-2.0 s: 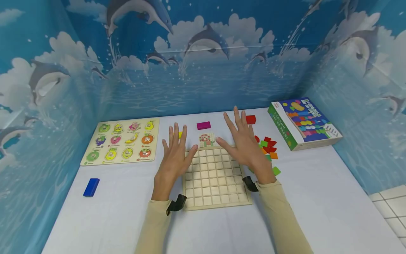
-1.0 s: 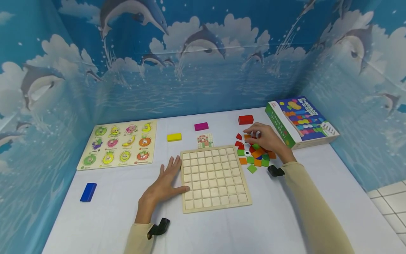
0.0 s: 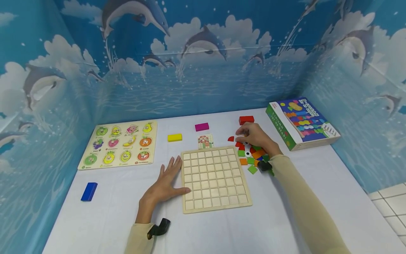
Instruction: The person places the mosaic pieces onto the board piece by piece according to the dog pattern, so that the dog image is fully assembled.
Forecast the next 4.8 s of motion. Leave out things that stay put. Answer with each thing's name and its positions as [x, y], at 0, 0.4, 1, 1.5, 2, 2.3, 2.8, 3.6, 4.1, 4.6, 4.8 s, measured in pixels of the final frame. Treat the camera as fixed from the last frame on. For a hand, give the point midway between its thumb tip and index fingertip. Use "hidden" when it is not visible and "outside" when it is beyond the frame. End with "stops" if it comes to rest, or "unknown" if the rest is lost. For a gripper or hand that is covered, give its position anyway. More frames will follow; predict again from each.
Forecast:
red quarter-circle tile: [231, 139] [232, 139] [229, 138] [213, 145] [204, 150] [197, 155] [194, 157] stops
right hand: [242, 137] [237, 139] [235, 141] [216, 148] [208, 150] [205, 155] [199, 159] [201, 154] stops

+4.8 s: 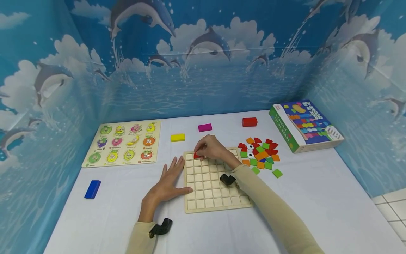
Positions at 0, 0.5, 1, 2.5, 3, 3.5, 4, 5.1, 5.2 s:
orange square tile: [249, 140] [249, 140] [249, 140] [248, 141] [248, 139] [238, 142] [219, 149] [204, 156] [204, 155]
right hand: [202, 153] [202, 154] [214, 149] [257, 141] [257, 139] [245, 140] [227, 146] [210, 153] [211, 151]

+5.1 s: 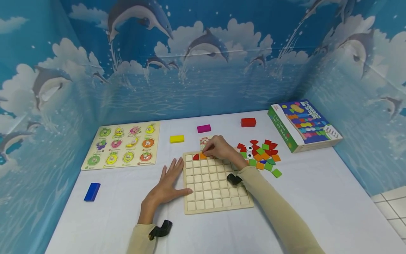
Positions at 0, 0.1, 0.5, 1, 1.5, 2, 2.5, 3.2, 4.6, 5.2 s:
red quarter-circle tile: [254, 142] [254, 142] [254, 142] [254, 142] [253, 141] [253, 142] [236, 145] [213, 154] [210, 157] [210, 157]
right hand: [209, 154] [210, 152] [226, 144] [255, 137] [260, 142] [259, 142] [243, 143] [219, 152] [241, 143] [244, 146]

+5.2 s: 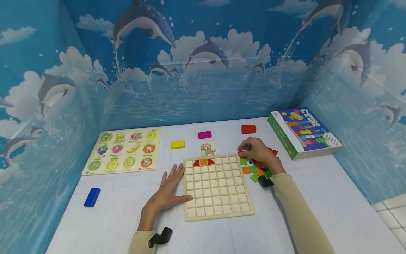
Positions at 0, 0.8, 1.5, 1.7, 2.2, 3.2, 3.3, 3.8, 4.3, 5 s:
red quarter-circle tile: [241, 151] [241, 149] [213, 168] [205, 172] [191, 172] stops
right hand: [245, 152] [242, 150] [217, 164] [210, 168] [197, 168] [207, 156] [214, 152] [252, 151] [256, 155] [254, 154]

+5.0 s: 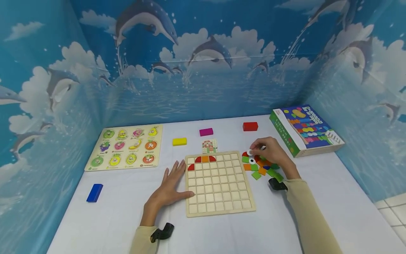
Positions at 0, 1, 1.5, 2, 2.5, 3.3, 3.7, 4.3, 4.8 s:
white tile with black eye dot: [251, 152] [204, 164] [199, 166] stops
right hand: [256, 152] [209, 162] [205, 164] [205, 166] [213, 156] [276, 149] [280, 155] [283, 152] [284, 152]

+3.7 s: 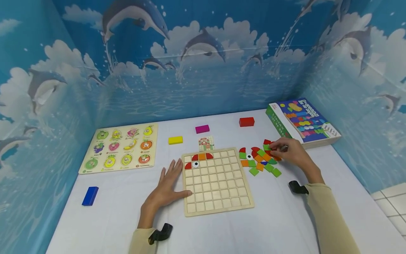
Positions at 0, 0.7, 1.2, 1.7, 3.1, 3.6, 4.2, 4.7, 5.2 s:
red triangle tile: hidden [274, 151] [274, 151] [272, 148] [231, 160] [205, 164] stops
right hand: [277, 150] [281, 148] [281, 147] [277, 147] [236, 156] [209, 161] [207, 163] stops

